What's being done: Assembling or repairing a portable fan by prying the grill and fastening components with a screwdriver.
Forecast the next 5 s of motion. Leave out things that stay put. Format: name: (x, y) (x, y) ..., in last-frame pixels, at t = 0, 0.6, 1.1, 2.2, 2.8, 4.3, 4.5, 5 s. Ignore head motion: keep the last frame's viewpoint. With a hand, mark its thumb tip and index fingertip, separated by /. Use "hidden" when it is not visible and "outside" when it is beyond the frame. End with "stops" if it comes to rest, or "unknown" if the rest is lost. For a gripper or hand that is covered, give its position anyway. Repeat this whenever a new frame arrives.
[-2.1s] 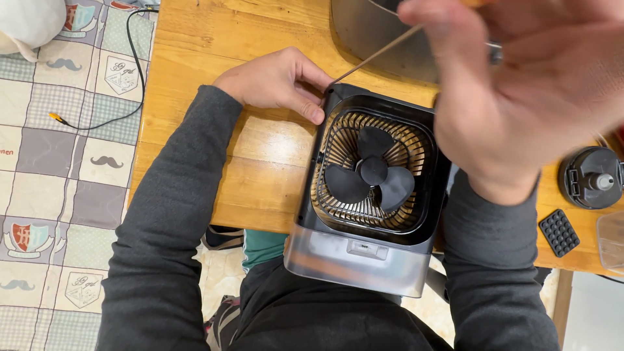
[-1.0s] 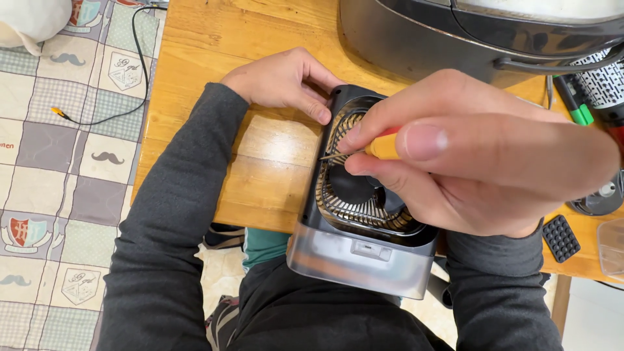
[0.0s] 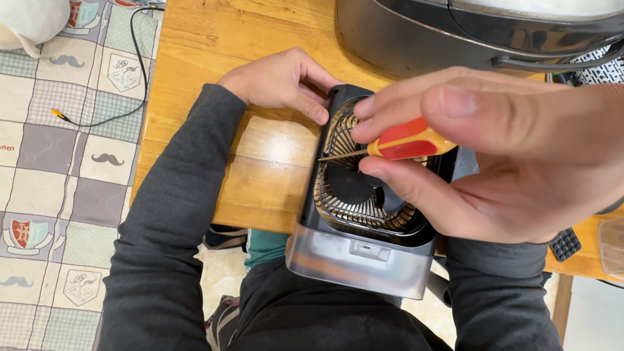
yellow and red screwdriver: (388, 145) (374, 149) (382, 144) (375, 159) (377, 141) (385, 144) (386, 152) (383, 141)
right hand: (404, 172)/(380, 132) (366, 166)/(397, 161) (356, 154)/(408, 108) (356, 166)/(399, 123) (335, 148)/(414, 108) (350, 150)/(426, 98) (376, 157)/(422, 100) (369, 152)/(413, 97)

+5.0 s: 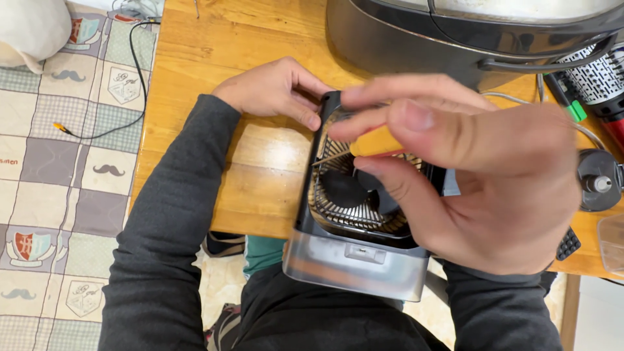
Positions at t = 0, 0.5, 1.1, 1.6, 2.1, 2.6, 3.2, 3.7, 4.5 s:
yellow and red screwdriver: (367, 145) (362, 157) (364, 133) (362, 134) (354, 132) (362, 150) (359, 149) (356, 150) (360, 136)
right hand: (356, 156)/(391, 102) (354, 162)/(384, 123) (323, 157)/(386, 85) (326, 153)/(382, 91) (327, 140)/(373, 92) (343, 160)/(378, 115) (329, 155)/(364, 142) (342, 151)/(371, 111) (331, 155)/(390, 101)

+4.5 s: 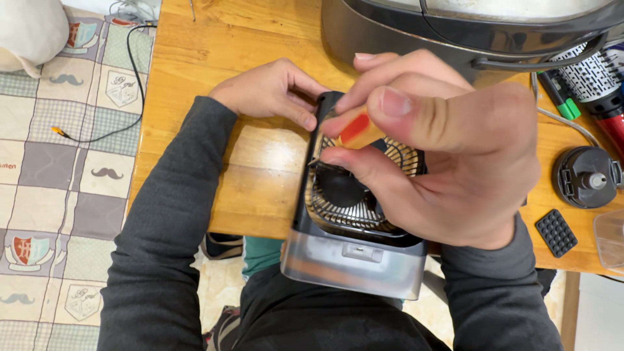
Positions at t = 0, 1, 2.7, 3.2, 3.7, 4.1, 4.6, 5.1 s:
yellow and red screwdriver: (353, 132) (346, 145) (334, 152) hidden hidden hidden hidden (332, 132)
black portable fan with clear tank: (362, 197) (362, 197) (377, 196) stops
right hand: (325, 151)/(379, 95) (356, 145)/(357, 134) (315, 163)/(313, 157) (314, 165)/(320, 157) (309, 156)/(310, 136) (312, 159)/(310, 140) (295, 145)/(272, 103) (324, 154)/(334, 162)

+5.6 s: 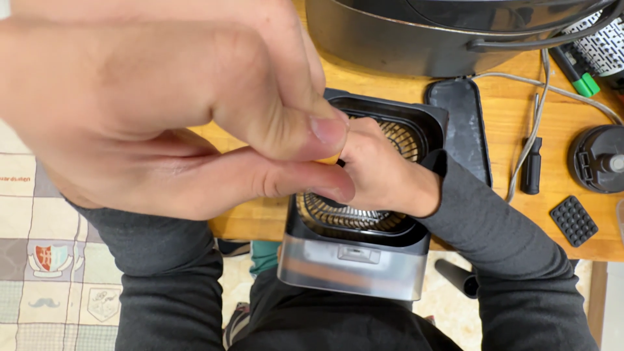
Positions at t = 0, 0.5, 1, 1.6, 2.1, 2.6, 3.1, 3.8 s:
yellow and red screwdriver: (331, 159) (333, 156) (472, 116) (602, 225) (592, 202) (544, 176) (503, 153) (515, 131)
black portable fan with clear tank: (360, 206) (360, 206) (360, 206) (355, 193) (327, 175) stops
right hand: (296, 174)/(288, 144) (303, 163)/(299, 156) (351, 170)/(356, 162) (478, 200)/(497, 208) (460, 182)/(480, 188) (425, 166)/(458, 169) (421, 164)/(435, 165) (422, 161)/(445, 152)

